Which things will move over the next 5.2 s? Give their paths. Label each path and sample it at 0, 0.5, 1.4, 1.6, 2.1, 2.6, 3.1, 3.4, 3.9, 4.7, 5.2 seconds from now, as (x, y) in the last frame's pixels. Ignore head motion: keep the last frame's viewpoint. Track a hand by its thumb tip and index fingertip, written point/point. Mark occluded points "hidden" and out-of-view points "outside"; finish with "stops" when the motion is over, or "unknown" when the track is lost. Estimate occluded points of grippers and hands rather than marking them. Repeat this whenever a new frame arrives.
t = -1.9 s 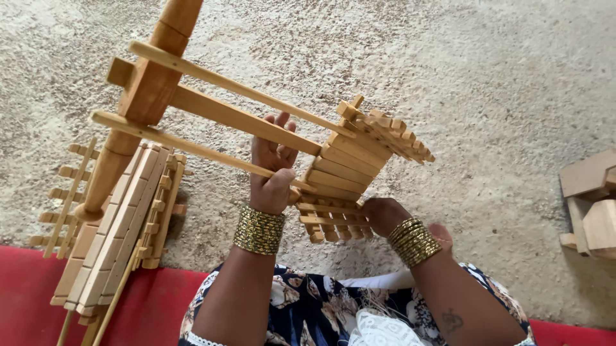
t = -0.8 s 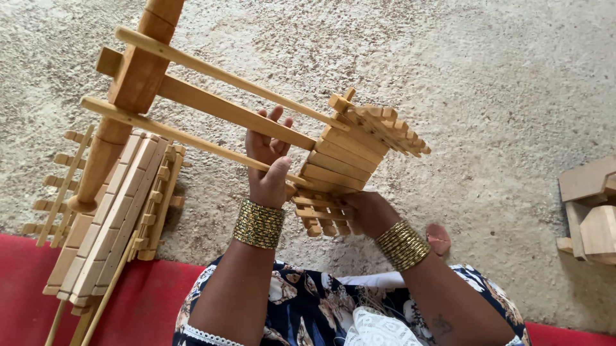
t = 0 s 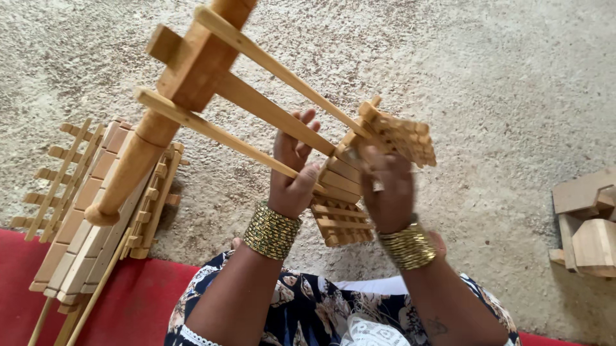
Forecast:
wooden bullock cart model: (332, 151) (343, 156) (332, 153) (326, 150) (316, 145) (311, 142) (305, 140) (305, 139) (305, 137) (305, 127) (299, 113)
small piece of sandpaper: (366, 159) (384, 160) (378, 157) (395, 167) (360, 131) (363, 122) (381, 141) (350, 98) (365, 132) hidden hidden
left hand: (313, 167)/(294, 115) (319, 175)/(308, 120) (302, 174)/(290, 118) (297, 169)/(283, 113) (295, 158)/(275, 106) (303, 148)/(281, 104) (298, 149)/(278, 103) (299, 146)/(278, 103) (294, 147)/(273, 98) (311, 139)/(292, 94) (321, 139)/(304, 95)
right hand: (363, 162)/(367, 150) (365, 156)/(364, 146) (364, 165)/(373, 162) (384, 165)/(386, 179) (360, 122)/(357, 115) (361, 121)/(365, 119) (380, 140)/(366, 140) (345, 116)/(338, 102) (358, 137)/(356, 125) (319, 95)/(323, 81) (289, 77)/(275, 19)

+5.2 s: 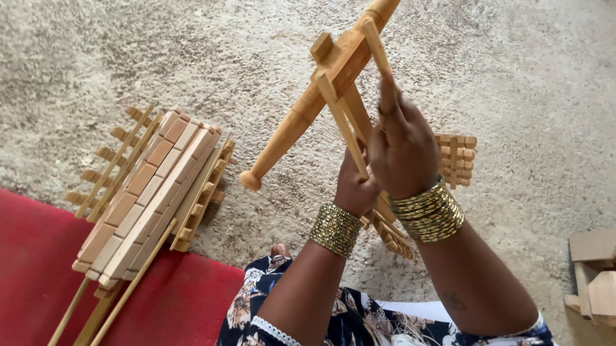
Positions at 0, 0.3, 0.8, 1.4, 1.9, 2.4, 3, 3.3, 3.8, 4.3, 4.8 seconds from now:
wooden bullock cart model: (368, 144) (376, 158) (382, 163) (396, 156) (387, 163) (380, 163) (385, 168) (386, 169) (385, 169) stops
small piece of sandpaper: hidden hidden hidden (403, 168) (411, 167) (403, 196) hidden hidden hidden hidden hidden
left hand: (384, 169)/(375, 129) (375, 173)/(368, 125) (354, 154)/(372, 124) (404, 173)/(384, 130) (395, 169)/(381, 131) (382, 172)/(366, 126) (366, 179)/(352, 125) (361, 185)/(349, 127) (362, 182)/(348, 125) (360, 183)/(348, 126) (356, 182)/(344, 125)
right hand: (381, 117)/(391, 73) (388, 131)/(378, 118) (395, 188)/(383, 183) (410, 182)/(397, 180) (415, 188)/(400, 182) (401, 204)/(398, 195) (391, 225)/(384, 224) (389, 235)/(385, 227) (387, 231)/(388, 225) (380, 227)/(375, 216) (387, 229)/(379, 218)

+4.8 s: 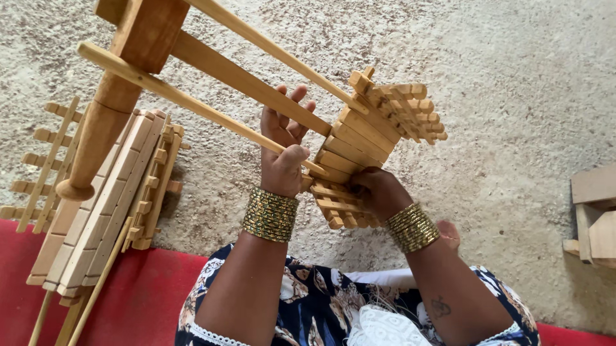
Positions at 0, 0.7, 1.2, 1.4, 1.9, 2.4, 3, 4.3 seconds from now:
small piece of sandpaper: hidden hidden hidden hidden hidden (381, 137) (394, 134) (413, 140)
left hand: (300, 152)/(280, 88) (298, 149)/(272, 86) (297, 150)/(278, 86) (293, 142)/(274, 84) (303, 143)/(288, 87) (302, 149)/(287, 91) (305, 142)/(287, 87) (316, 142)/(295, 87)
right hand: (357, 193)/(349, 183) (362, 191)/(357, 185) (341, 190)/(330, 180) (358, 195)/(353, 187) (361, 158)/(360, 150) (377, 138)/(378, 130) (386, 144)/(382, 119) (415, 141)/(403, 132)

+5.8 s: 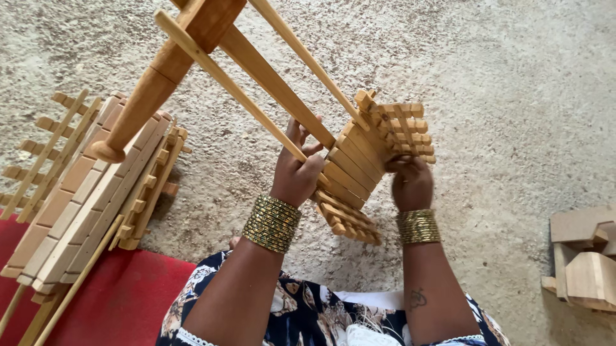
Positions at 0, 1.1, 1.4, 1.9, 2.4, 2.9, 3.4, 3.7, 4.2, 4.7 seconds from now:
small piece of sandpaper: (398, 162) (410, 168) (436, 149) (422, 152) (426, 158) (382, 157) (395, 163) (345, 153) (374, 162) hidden
right hand: (397, 162)/(385, 164) (422, 161)/(410, 159) (430, 147)/(431, 143) (436, 148)/(435, 141) (426, 150)/(433, 147) (372, 160)/(376, 149) (387, 162)/(386, 148) (353, 166)/(346, 155) (370, 163)/(373, 157) (350, 187)/(345, 181)

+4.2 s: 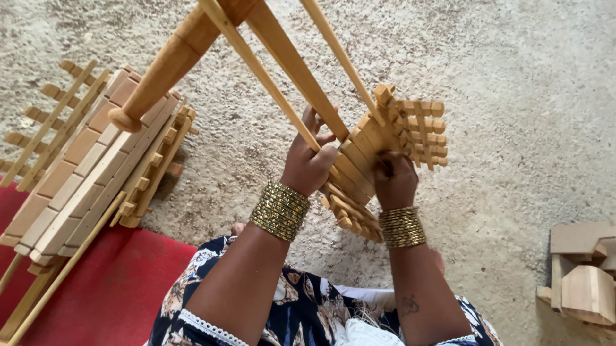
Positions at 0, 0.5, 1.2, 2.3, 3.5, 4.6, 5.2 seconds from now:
small piece of sandpaper: (383, 160) hidden hidden hidden hidden (340, 213) (357, 220)
left hand: (328, 148)/(319, 94) (325, 147)/(316, 94) (330, 150)/(320, 92) (333, 148)/(325, 90) (309, 149)/(311, 100) (316, 148)/(317, 99) (318, 147)/(320, 98)
right hand: (380, 161)/(383, 155) (357, 183)/(353, 177) (351, 194)/(343, 188) (362, 214)/(360, 202) (356, 221)/(349, 214) (347, 223)/(340, 214) (367, 230)/(351, 219)

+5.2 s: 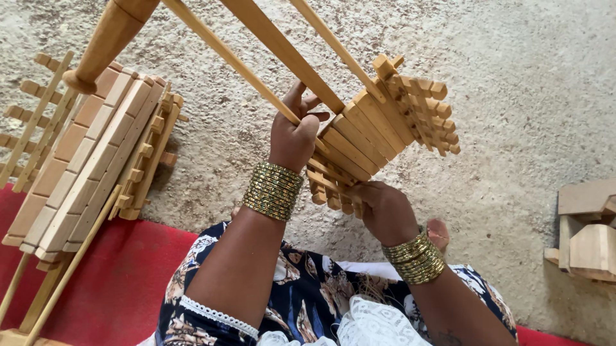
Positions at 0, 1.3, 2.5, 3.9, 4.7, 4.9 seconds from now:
wooden bullock cart model: (339, 108) (334, 106) (325, 106) (325, 106) (346, 114) (344, 114)
small piece of sandpaper: (352, 191) (349, 187) (346, 193) (345, 179) hidden hidden
left hand: (308, 122)/(305, 71) (307, 119)/(299, 72) (298, 116)/(289, 75) (298, 119)/(287, 75) (307, 129)/(306, 80) (300, 129)/(302, 81)
right hand: (363, 200)/(346, 191) (356, 195)/(349, 185) (354, 192)/(344, 196) (346, 186)/(338, 181) (345, 158)/(343, 146) (331, 172)/(333, 154)

